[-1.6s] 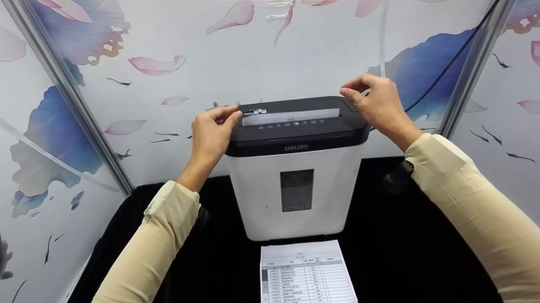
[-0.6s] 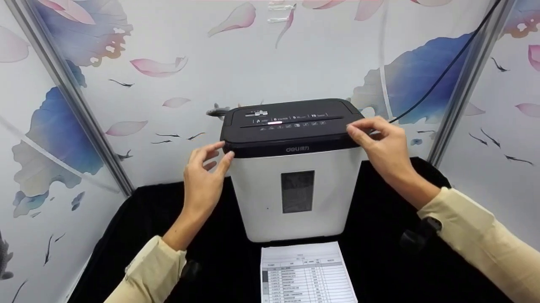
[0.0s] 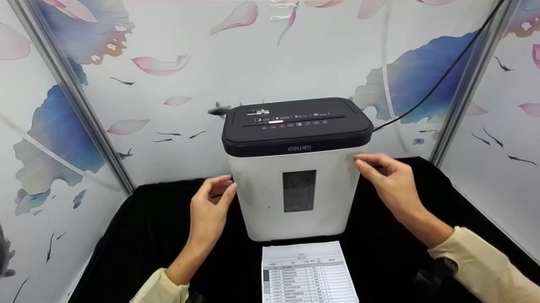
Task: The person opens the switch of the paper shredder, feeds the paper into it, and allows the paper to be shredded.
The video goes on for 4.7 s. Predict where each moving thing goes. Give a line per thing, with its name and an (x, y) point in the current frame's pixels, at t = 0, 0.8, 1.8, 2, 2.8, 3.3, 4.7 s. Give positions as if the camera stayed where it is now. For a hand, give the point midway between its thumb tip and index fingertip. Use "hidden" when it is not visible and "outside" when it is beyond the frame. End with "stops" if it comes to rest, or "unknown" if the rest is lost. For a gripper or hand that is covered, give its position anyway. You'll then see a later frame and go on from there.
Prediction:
left hand: (238, 181) (259, 225) (270, 262) (268, 266) (270, 273) (270, 272) (266, 267)
right hand: (358, 161) (347, 204) (344, 250) (341, 259) (345, 265) stops

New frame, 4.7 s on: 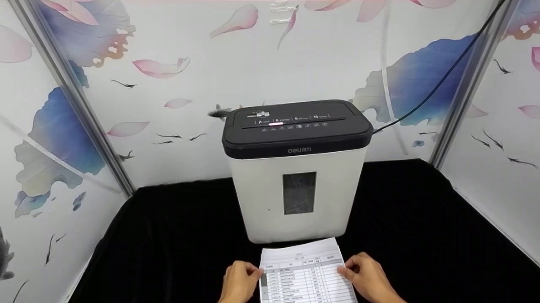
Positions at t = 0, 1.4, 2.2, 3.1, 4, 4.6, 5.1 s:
printed paper sheet: (305, 274) (302, 268) (302, 254) (300, 233) (295, 179) (300, 142) (298, 100)
left hand: (266, 269) (266, 262) (263, 249) (258, 227) (247, 183) (249, 144) (247, 103)
right hand: (345, 269) (343, 261) (346, 252) (350, 231) (351, 173) (358, 133) (356, 93)

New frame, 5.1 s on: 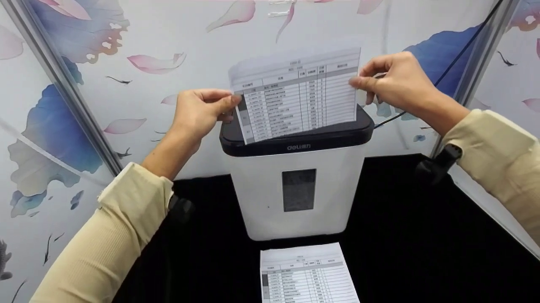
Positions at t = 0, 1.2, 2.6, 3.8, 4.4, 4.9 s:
printed paper sheet: (297, 96) (294, 94) (292, 110) hidden hidden hidden
left hand: (244, 99) (249, 101) (248, 117) (237, 127) (242, 143) (250, 175)
right hand: (356, 88) (342, 94) (343, 101) (356, 102) (359, 122) (355, 150)

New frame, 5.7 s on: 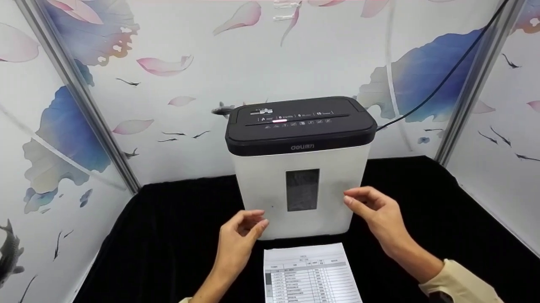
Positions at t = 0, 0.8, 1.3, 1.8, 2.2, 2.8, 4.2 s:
printed paper sheet: (310, 275) (310, 275) (310, 275) (310, 277) (309, 276) (311, 274) (306, 251)
left hand: (270, 217) (272, 250) (269, 265) (267, 273) (270, 277) (273, 273) (268, 250)
right hand: (347, 198) (341, 238) (346, 251) (350, 265) (350, 268) (352, 269) (353, 245)

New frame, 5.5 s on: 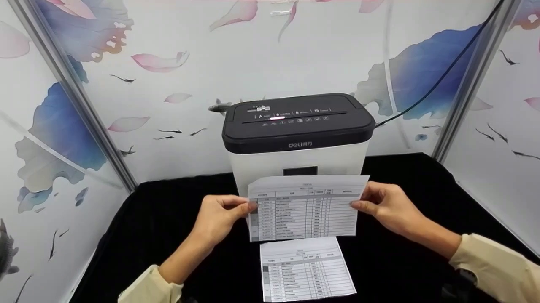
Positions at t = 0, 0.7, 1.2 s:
printed paper sheet: (305, 208) (300, 164) (298, 132)
left hand: (260, 205) (253, 165) (246, 130)
right hand: (354, 206) (355, 163) (356, 127)

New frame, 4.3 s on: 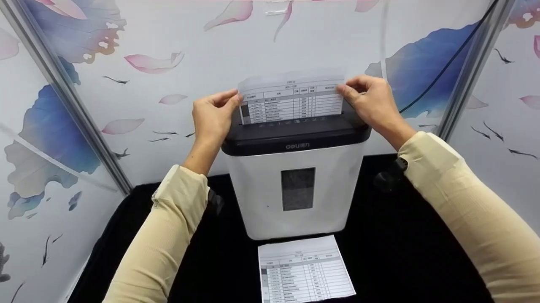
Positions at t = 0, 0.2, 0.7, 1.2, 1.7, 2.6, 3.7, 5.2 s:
printed paper sheet: (292, 98) (292, 102) (291, 109) (292, 116) hidden hidden hidden hidden
left hand: (246, 96) (246, 102) (248, 108) (248, 108) (242, 116) (246, 153) (245, 232) (264, 271)
right hand: (341, 93) (341, 98) (339, 99) (342, 97) (345, 99) (344, 137) (345, 207) (343, 255)

